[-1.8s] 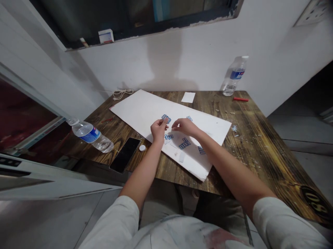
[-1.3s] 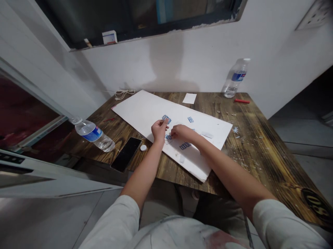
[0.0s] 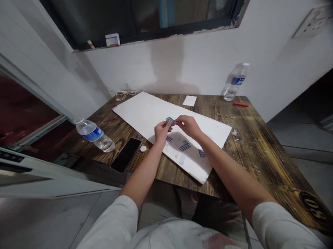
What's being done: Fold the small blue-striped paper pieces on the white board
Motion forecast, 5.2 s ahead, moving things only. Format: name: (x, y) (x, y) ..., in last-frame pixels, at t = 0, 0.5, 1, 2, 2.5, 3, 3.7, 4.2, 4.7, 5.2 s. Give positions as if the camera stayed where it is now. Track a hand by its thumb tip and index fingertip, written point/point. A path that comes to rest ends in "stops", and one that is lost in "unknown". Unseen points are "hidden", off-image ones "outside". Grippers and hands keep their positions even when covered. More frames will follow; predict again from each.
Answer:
stack of blue-striped paper pieces: (170, 121) (174, 121) (173, 121) (167, 121) (171, 120) (172, 120) (177, 123) (175, 130) stops
left hand: (172, 120)/(170, 123) (176, 122)/(174, 124) (174, 123)/(172, 123) (168, 121)/(167, 123) (174, 121)/(172, 124) (173, 121)/(172, 121) (176, 123)/(177, 122) (176, 132)/(178, 130) stops
right hand: (175, 122)/(172, 124) (173, 121)/(177, 122) (184, 118)/(181, 118) (178, 133)/(177, 133) (175, 122)/(171, 122) (176, 120)/(173, 120) (177, 122)/(176, 120) (180, 132)/(178, 130) (179, 132)/(179, 130) (181, 127)/(181, 127)

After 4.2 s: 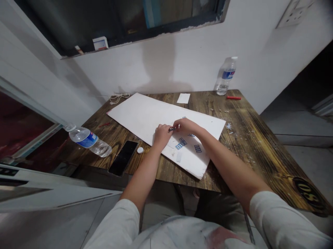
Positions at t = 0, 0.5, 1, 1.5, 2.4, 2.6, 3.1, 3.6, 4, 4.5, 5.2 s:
stack of blue-striped paper pieces: (171, 129) (171, 129) (172, 127) (171, 124) (167, 122) stops
small blue-striped paper piece: hidden (185, 119) (185, 119) (185, 119) (171, 114) (166, 118) hidden hidden hidden hidden hidden
left hand: (172, 131)/(173, 129) (172, 130)/(173, 128) (173, 129)/(174, 129) (171, 125)/(170, 126) (168, 123)/(167, 125) (167, 122)/(167, 124) stops
right hand: (175, 131)/(173, 129) (175, 131)/(174, 129) (176, 126)/(176, 126) (186, 118)/(183, 113) (175, 115)/(172, 116) (170, 123)/(168, 124) (169, 124)/(166, 125) (177, 127)/(177, 128) (179, 126)/(175, 125) (181, 125)/(178, 125) (172, 121)/(172, 120)

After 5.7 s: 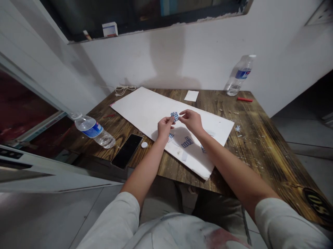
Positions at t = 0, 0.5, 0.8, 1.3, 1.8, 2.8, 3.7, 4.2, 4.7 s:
stack of blue-striped paper pieces: (174, 116) (171, 115) (165, 115) (166, 115) (166, 116) (175, 118) (169, 119) stops
small blue-striped paper piece: (171, 136) (171, 136) (171, 136) (170, 133) (174, 131) (176, 117) hidden hidden hidden
left hand: (174, 116)/(173, 119) (170, 115)/(170, 117) (164, 115)/(165, 117) (165, 115)/(166, 117) (166, 115)/(166, 117) (175, 117)/(174, 119) (170, 117)/(168, 120) stops
right hand: (180, 118)/(179, 115) (173, 124)/(174, 120) (170, 138)/(168, 134) (174, 134)/(172, 132) (175, 134)/(174, 130) (177, 116)/(178, 118) (180, 129)/(176, 123) (179, 131)/(179, 130) (179, 131)/(179, 130)

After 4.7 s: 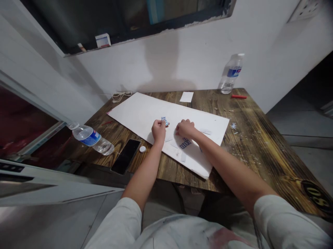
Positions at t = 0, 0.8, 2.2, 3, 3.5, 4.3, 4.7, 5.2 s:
stack of blue-striped paper pieces: (165, 122) (164, 122) (167, 118) (160, 119) (163, 119) (172, 121) stops
left hand: (164, 120)/(164, 123) (164, 120)/(164, 122) (166, 118)/(166, 119) (159, 118)/(159, 120) (163, 119)/(163, 121) (172, 120)/(171, 122) stops
right hand: (176, 133)/(177, 132) (175, 131)/(173, 129) (169, 125)/(163, 117) (169, 140)/(170, 141) (171, 122)/(172, 123) (181, 108)/(181, 109) (199, 123)/(198, 123) (206, 133)/(205, 131)

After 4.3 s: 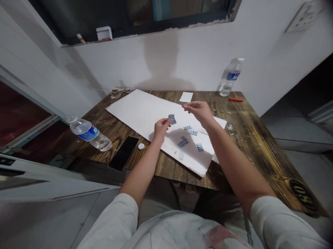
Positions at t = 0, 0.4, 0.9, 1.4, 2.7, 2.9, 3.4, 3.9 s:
stack of blue-striped paper pieces: (172, 119) (173, 119) (174, 120) (175, 121) (176, 122) (180, 123) (186, 131) (176, 121)
small blue-striped paper piece: (184, 138) (184, 138) (184, 138) (184, 138) (190, 132) (187, 132) (187, 131) hidden
left hand: (172, 118)/(171, 120) (173, 119)/(171, 120) (174, 119)/(172, 121) (175, 120)/(173, 122) (177, 121)/(175, 123) (179, 123)/(177, 125) (187, 131)/(184, 132) (177, 121)/(175, 122)
right hand: (182, 107)/(182, 108) (198, 123)/(197, 122) (204, 133)/(203, 131) (202, 130)/(200, 126) (192, 130)/(193, 130) (190, 130)/(191, 130) (191, 130)/(191, 130) (178, 143)/(176, 140)

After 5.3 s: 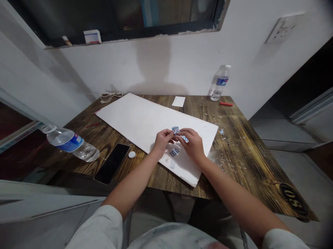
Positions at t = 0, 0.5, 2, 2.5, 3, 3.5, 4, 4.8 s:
left hand: (176, 132)/(173, 135) (178, 132)/(174, 136) (171, 128)/(168, 131) stops
right hand: (178, 136)/(177, 135) (184, 132)/(184, 130) (171, 166)/(171, 164) (171, 165)/(172, 162) (170, 164)/(173, 164) (169, 158)/(169, 162) (174, 149)/(172, 150) (178, 154)/(177, 151)

